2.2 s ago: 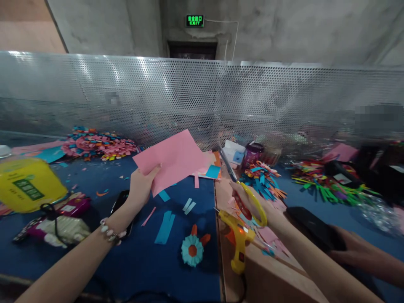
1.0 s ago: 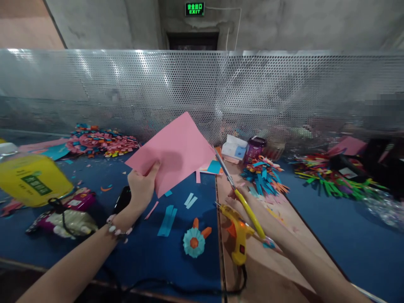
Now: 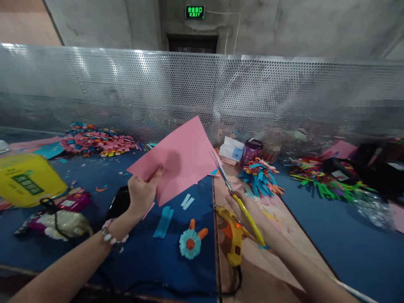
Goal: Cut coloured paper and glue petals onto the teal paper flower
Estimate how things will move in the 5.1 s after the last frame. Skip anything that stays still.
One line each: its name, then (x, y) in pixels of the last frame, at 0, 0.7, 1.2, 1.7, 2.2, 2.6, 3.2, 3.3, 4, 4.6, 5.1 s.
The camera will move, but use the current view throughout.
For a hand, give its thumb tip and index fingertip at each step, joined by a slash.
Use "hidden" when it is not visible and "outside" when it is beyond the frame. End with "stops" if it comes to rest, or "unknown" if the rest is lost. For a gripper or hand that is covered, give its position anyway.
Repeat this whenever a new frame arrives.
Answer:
left hand: (163, 169)/(159, 178) (163, 169)/(160, 172) (163, 169)/(159, 173) (163, 170)/(159, 179) (163, 171)/(159, 180) (163, 169)/(158, 175) (163, 169)/(158, 176) (163, 169)/(156, 181) (162, 168)/(152, 183) (165, 171)/(154, 187) (165, 172)/(150, 190)

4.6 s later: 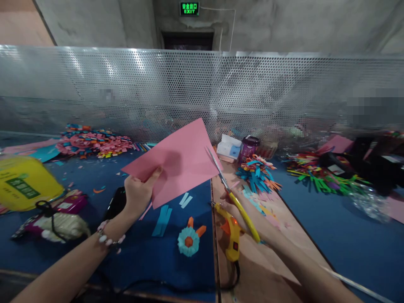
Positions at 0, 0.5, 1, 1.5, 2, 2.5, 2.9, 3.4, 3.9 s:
pink paper sheet: (177, 161) (177, 161) (178, 161) (178, 162) (181, 166) (181, 166) (181, 167) (182, 167) (184, 169)
left hand: (162, 171)/(151, 186) (162, 171)/(147, 190) (161, 171)/(150, 186) (161, 172)/(150, 186) (164, 172)/(159, 177) (165, 172)/(161, 175) (165, 173)/(159, 182) (166, 174)/(155, 186) (167, 175)/(159, 185)
right hand: (221, 200)/(224, 200) (224, 194)/(227, 203) (225, 194)/(226, 203) (220, 196)/(223, 200) (220, 193)/(222, 196) (222, 188)/(223, 196) (225, 192)/(226, 200) (223, 191)/(227, 201) (221, 193)/(222, 195)

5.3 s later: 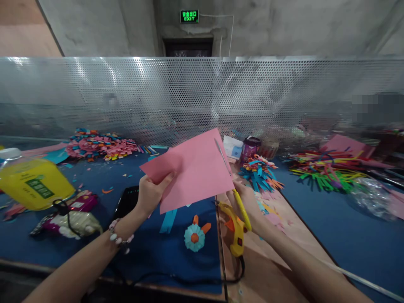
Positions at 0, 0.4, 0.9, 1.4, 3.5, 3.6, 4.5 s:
pink paper sheet: (191, 170) (190, 170) (192, 170) (194, 173) (176, 167) (174, 165) (172, 156)
yellow-handled scissors: (234, 188) (232, 187) (233, 185) (234, 185) hidden (222, 169) hidden
left hand: (174, 175)/(170, 175) (174, 175)/(170, 176) (175, 174)/(171, 174) (176, 177)/(172, 177) (164, 167)/(162, 164) (163, 166)/(161, 163) (158, 163)/(155, 157)
right hand: (229, 190)/(228, 194) (226, 190)/(223, 190) (224, 190)/(223, 186) (225, 192)/(223, 186) unknown

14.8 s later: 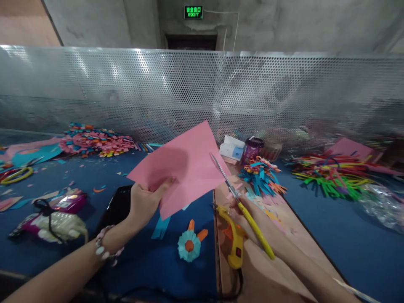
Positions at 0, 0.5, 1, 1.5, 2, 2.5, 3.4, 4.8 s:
pink paper sheet: (181, 166) (183, 168) (184, 171) (189, 176) (191, 177) (190, 177) (193, 177) (195, 181)
right hand: (230, 211)/(233, 210) (235, 206)/(238, 214) (232, 210)/(236, 210) (233, 204)/(235, 208) (237, 206)/(239, 215) (231, 208)/(235, 209) (236, 206)/(232, 207) (235, 206)/(231, 203)

